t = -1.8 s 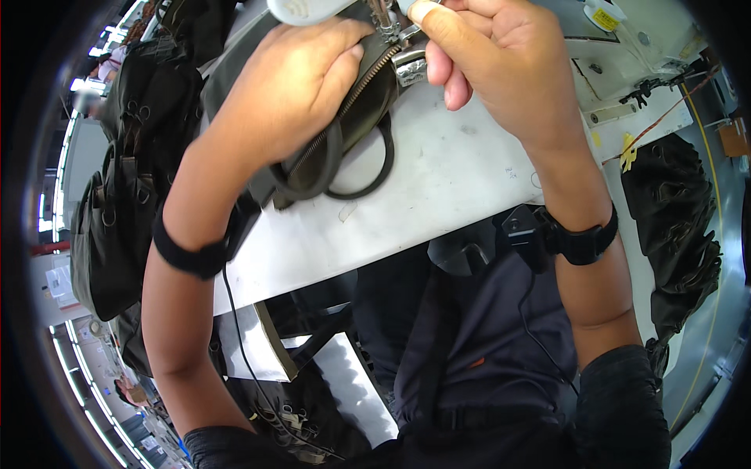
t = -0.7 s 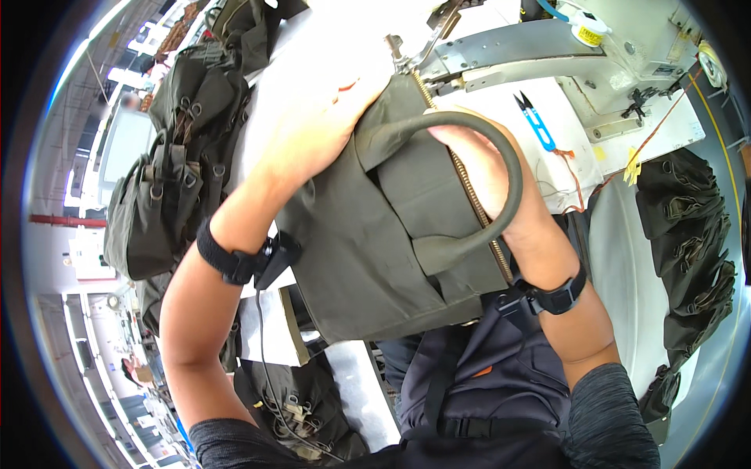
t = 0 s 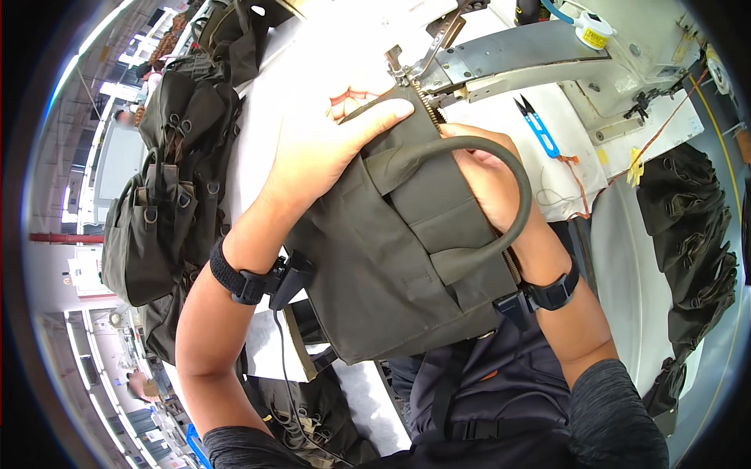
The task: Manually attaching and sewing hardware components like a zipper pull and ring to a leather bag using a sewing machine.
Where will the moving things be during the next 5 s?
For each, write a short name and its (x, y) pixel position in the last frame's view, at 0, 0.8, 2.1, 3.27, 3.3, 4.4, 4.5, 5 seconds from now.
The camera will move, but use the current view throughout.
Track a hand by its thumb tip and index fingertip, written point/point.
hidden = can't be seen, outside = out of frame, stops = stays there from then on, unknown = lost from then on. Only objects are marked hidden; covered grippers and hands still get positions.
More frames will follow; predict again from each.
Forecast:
olive green zippered bag: (393, 229) (390, 217) (384, 270) (386, 238) (388, 238) (387, 235) (384, 234) (399, 247)
left hand: (395, 112)/(391, 92) (373, 104)/(371, 80) (468, 288)/(466, 271) (451, 263)/(465, 265) (451, 263)/(467, 265) (460, 273)/(470, 274) (455, 284)/(464, 274) (385, 169)/(367, 145)
right hand: (435, 144)/(421, 145) (435, 145)/(420, 136) (462, 233)/(459, 258) (479, 235)/(473, 262) (480, 235)/(474, 261) (480, 235)/(472, 265) (470, 232)/(463, 261) (465, 223)/(465, 251)

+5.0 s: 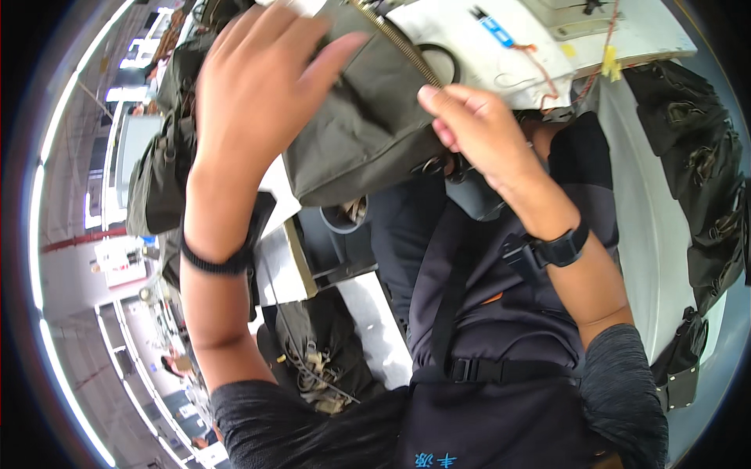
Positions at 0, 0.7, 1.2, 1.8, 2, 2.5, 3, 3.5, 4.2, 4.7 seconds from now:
olive green zippered bag: (358, 106) (343, 74) (339, 71) (321, 61) (320, 56) (311, 44) (311, 53) (308, 39) stops
left hand: (334, 42)/(318, 27) (411, 104)/(377, 52) (407, 76)/(374, 34) (385, 43)/(363, 12) (380, 48)/(368, 21) (368, 30)/(362, 15) (378, 49)/(356, 18) (366, 35)/(361, 22) (364, 22)/(357, 12) (359, 17)/(355, 9)
right hand: (422, 91)/(431, 121) (429, 102)/(413, 122) (422, 86)/(405, 105) (402, 48)/(397, 67) (393, 39)/(385, 60) (377, 18)/(369, 31) (375, 2)/(375, 23) (381, 14)/(373, 32) (375, 9)/(374, 24) outside

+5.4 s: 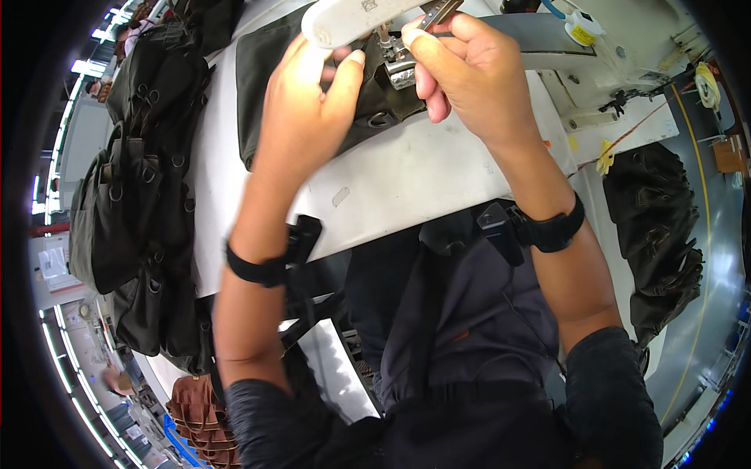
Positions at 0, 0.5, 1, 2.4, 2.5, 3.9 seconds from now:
olive green zippered bag: (317, 88) (341, 162) (370, 193) (398, 184) (402, 184) (398, 179)
left hand: (355, 56)/(357, 34) (364, 76)/(360, 60) (384, 80)/(351, 86) (383, 86)/(376, 72) (382, 85)/(378, 62) (394, 80)/(391, 49)
right hand: (411, 34)/(411, 50) (407, 26)/(406, 45) (461, 92)/(449, 84) (439, 76)/(456, 67) (446, 69)/(460, 56) (439, 70)/(437, 42)

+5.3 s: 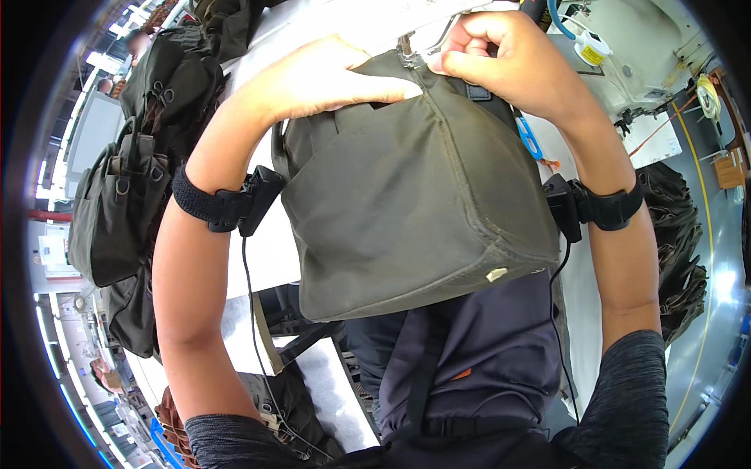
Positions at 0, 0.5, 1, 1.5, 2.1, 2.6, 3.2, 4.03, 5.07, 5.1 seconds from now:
olive green zippered bag: (405, 193) (411, 188) (407, 185) (358, 164) (340, 125) (335, 121) (335, 121) (331, 108) (344, 114) (345, 113)
left hand: (411, 99)/(356, 101) (414, 92)/(415, 44) (402, 93)/(400, 43) (360, 142)/(371, 58) (404, 173)/(415, 89) (406, 168)/(416, 92) (414, 173)/(413, 94) (416, 127)/(400, 84) (412, 118)/(386, 91) (413, 117)/(390, 92)
right hand: (439, 61)/(463, 64) (441, 68)/(464, 72) (444, 63)/(496, 68) (445, 123)/(443, 118) (429, 139)/(425, 135) (440, 77)/(429, 136) (437, 117)/(414, 111) (439, 133)/(433, 114) (429, 146)/(417, 139) (429, 148)/(416, 142)

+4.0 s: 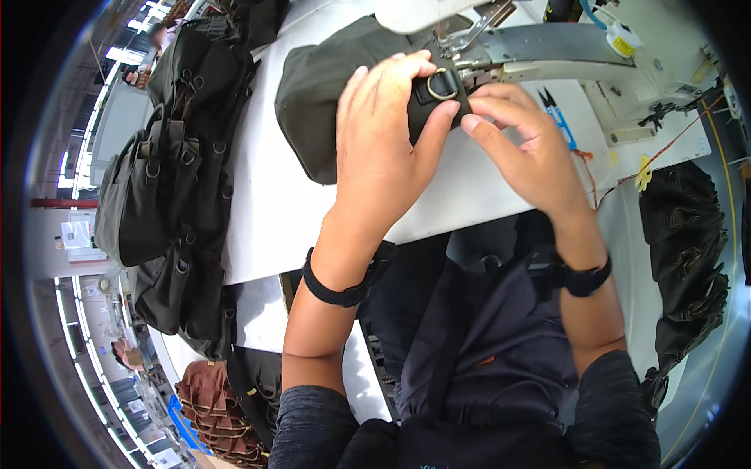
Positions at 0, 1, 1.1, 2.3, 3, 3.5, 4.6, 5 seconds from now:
olive green zippered bag: (358, 94) (371, 99) (372, 98) (385, 88) (379, 82) (373, 77) (368, 61) (360, 62)
left hand: (445, 112)/(427, 69) (440, 103)/(413, 76) (441, 102)/(416, 77) (416, 46)/(406, 51) (435, 150)/(442, 94) (431, 129)/(442, 75) (401, 104)/(433, 68) (422, 109)/(442, 63)
right hand: (467, 118)/(461, 99) (458, 131)/(446, 123) (457, 133)/(445, 127) (462, 71)/(456, 92) (465, 106)/(448, 112) (471, 78)/(487, 119) (503, 18)/(468, 32) (480, 52)/(474, 46)

